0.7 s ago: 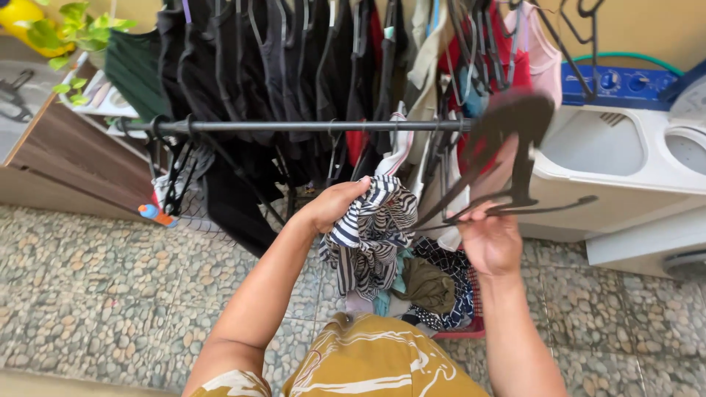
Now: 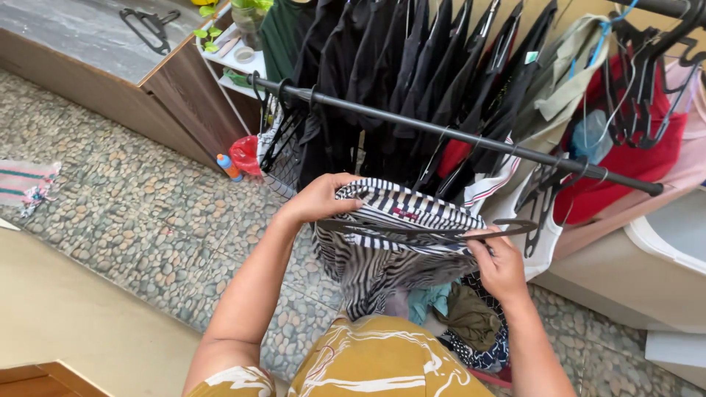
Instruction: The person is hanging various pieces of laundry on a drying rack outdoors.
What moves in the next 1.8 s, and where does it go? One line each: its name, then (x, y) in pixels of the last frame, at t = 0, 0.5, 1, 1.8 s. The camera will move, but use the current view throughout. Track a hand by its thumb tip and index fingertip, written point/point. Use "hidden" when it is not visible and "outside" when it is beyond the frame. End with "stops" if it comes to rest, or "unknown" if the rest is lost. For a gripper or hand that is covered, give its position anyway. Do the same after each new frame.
black and white striped garment: (392, 245) (415, 251) stops
black plastic hanger: (425, 232) (438, 231) (450, 236) (453, 228)
left hand: (359, 206)/(368, 185) (356, 207)/(357, 212) (357, 200)/(365, 201) (367, 243)/(378, 229)
right hand: (473, 243)/(470, 235) (480, 248)/(481, 241) (485, 258)/(489, 253) (457, 251)/(463, 249)

